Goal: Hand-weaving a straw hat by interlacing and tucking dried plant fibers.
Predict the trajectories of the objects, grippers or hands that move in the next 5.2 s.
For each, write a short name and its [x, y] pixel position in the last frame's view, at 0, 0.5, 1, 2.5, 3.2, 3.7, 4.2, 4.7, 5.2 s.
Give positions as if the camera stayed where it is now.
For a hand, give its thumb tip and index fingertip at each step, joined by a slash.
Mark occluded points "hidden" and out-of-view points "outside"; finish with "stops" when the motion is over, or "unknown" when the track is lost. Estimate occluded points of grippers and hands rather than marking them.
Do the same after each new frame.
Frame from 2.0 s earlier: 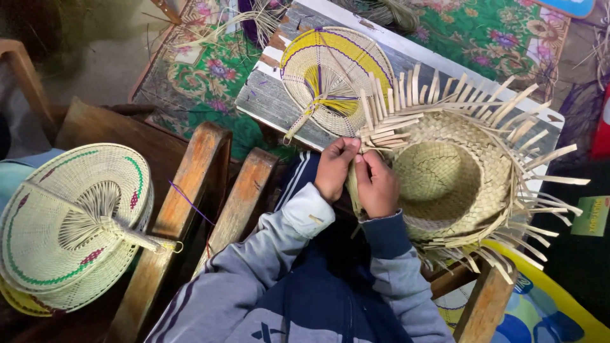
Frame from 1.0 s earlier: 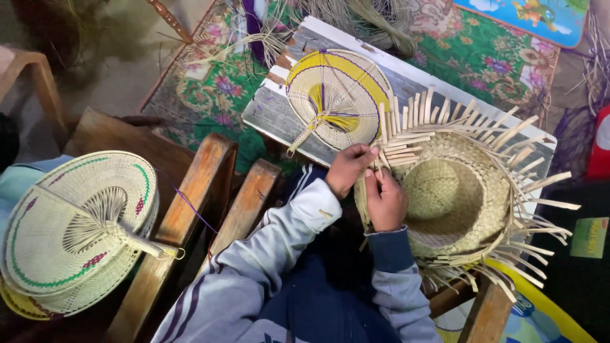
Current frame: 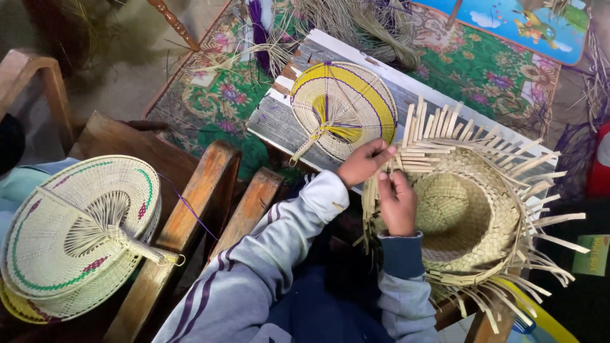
unfinished woven straw hat: [457, 212] [455, 205] [447, 200] [439, 196] [443, 201] [440, 203] stops
left hand: [394, 150]/[387, 158] [380, 148]/[382, 160] [367, 148]/[370, 159] [380, 175]/[377, 167] [384, 179]/[379, 170] [381, 175]/[378, 169] [375, 177]/[374, 170] [378, 179]/[378, 172] [380, 179]/[379, 171]
right hand: [384, 176]/[384, 184] [380, 187]/[379, 197] [373, 183]/[373, 195] [443, 182]/[437, 175] [423, 158]/[425, 163] [425, 156]/[424, 165] [431, 169]/[423, 158] [429, 173]/[439, 165] [414, 162]/[427, 165]

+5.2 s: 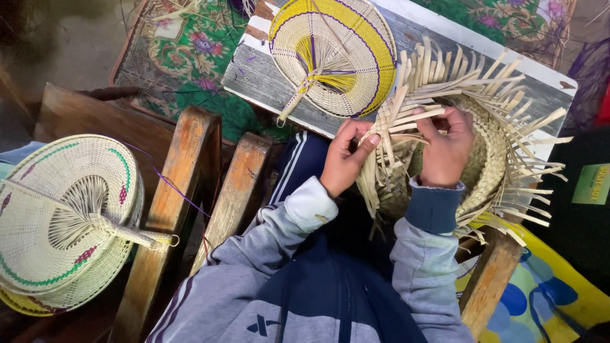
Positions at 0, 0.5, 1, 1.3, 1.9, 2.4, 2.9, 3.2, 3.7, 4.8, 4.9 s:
left hand: [377, 136]/[376, 127] [379, 139]/[376, 130] [384, 140]/[381, 135] [385, 141]/[381, 136] [372, 128]/[372, 143] [378, 138]/[380, 153] [383, 141]/[378, 162] [379, 140]/[377, 162] [360, 134]/[367, 150] [365, 131]/[366, 151] [364, 128]/[366, 150]
right hand: [416, 111]/[432, 113] [411, 106]/[424, 111] [426, 94]/[424, 102] [427, 93]/[425, 103] [424, 101]/[426, 118] [428, 128]/[427, 137] [416, 133]/[423, 135] [419, 134]/[422, 143] [394, 134]/[407, 137] [390, 130]/[395, 130] [390, 126]/[396, 127]

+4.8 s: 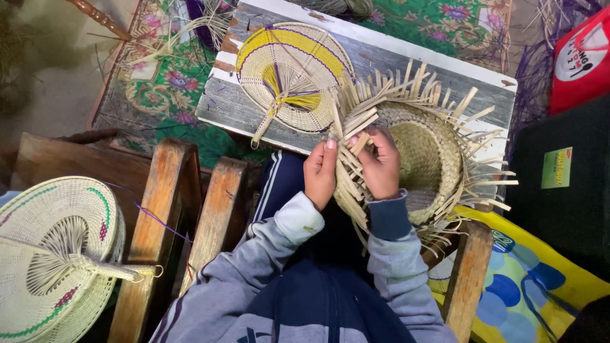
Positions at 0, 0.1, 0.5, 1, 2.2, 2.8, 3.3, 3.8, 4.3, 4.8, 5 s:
unfinished woven straw hat: [405, 164] [405, 163] [404, 163] [402, 163] [408, 164] [408, 167] [407, 168] [394, 136] [392, 149] [395, 173] [391, 174]
left hand: [330, 141]/[334, 160] [328, 139]/[334, 159] [324, 140]/[329, 155] [327, 137]/[337, 147] [329, 134]/[339, 145] [327, 143]/[335, 151] [329, 140]/[338, 147] [361, 51]/[352, 69] [361, 66]/[357, 86] [340, 119]/[339, 137] [328, 128]/[330, 144]
right hand: [351, 139]/[356, 137] [352, 135]/[357, 135] [350, 132]/[358, 134] [347, 133]/[353, 135] [348, 130]/[350, 136] [342, 133]/[354, 137] [343, 135]/[356, 139] [367, 61]/[372, 51] [378, 80]/[374, 82] [364, 137]/[366, 129] [350, 148]/[349, 145]

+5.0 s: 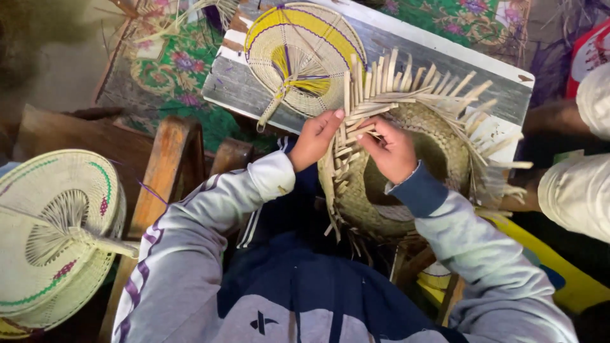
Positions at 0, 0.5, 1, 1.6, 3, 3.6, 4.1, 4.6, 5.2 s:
left hand: [338, 113]/[339, 130] [337, 106]/[337, 128] [334, 105]/[341, 119] [330, 112]/[340, 125] [352, 108]/[366, 118] [339, 117]/[354, 131] [343, 122]/[355, 132] [340, 122]/[349, 132] [336, 121]/[342, 135]
right hand: [359, 134]/[359, 131] [362, 118]/[362, 114] [277, 183]/[268, 176] [278, 235]/[262, 217] [421, 102]/[426, 102] [429, 121]/[418, 130] [415, 128]/[415, 127] [411, 126]/[412, 124] [395, 118]/[397, 117]

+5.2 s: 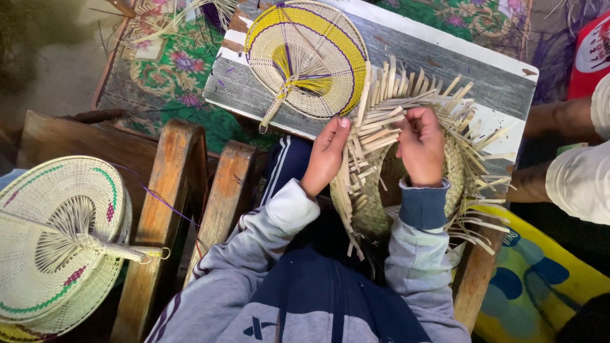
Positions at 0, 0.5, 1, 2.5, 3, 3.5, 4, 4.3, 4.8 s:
unfinished woven straw hat: [405, 171] [389, 170] [385, 160] [383, 148] [381, 147] [388, 151] stops
left hand: [343, 121]/[349, 135] [324, 122]/[329, 131] [316, 116]/[318, 121] [318, 107]/[323, 110] [312, 98]/[326, 107] [312, 104]/[322, 120] [300, 103]/[318, 114] [310, 114]/[319, 121] [314, 114]/[322, 117]
right hand: [403, 117]/[404, 116] [355, 114]/[363, 111] [351, 102]/[360, 104] [342, 83]/[352, 83] [333, 92]/[336, 87] [345, 90]/[347, 96] [348, 91]/[349, 102] [354, 93]/[353, 106] [367, 101]/[364, 111]

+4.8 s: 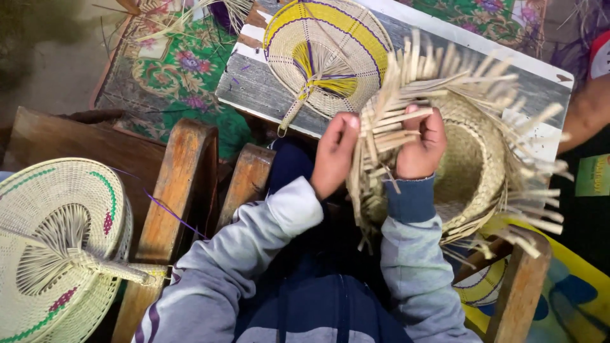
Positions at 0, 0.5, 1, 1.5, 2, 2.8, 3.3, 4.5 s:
unfinished woven straw hat: [438, 167] [441, 178] [439, 190] [435, 188] [428, 189] [427, 191] [420, 187] [438, 205]
left hand: [351, 119]/[359, 124] [355, 116]/[367, 127] [368, 130]/[376, 138] [379, 136]/[377, 140] [377, 126]/[367, 140] [366, 124]/[377, 128] [369, 119]/[374, 127] [429, 143]/[421, 150]
right hand: [413, 106]/[408, 118] [389, 162]/[395, 160] [371, 172]/[380, 180] [368, 174]/[374, 179] [425, 137]/[433, 146] [382, 150]/[390, 142] [375, 154]/[370, 150] [423, 177]/[422, 166]

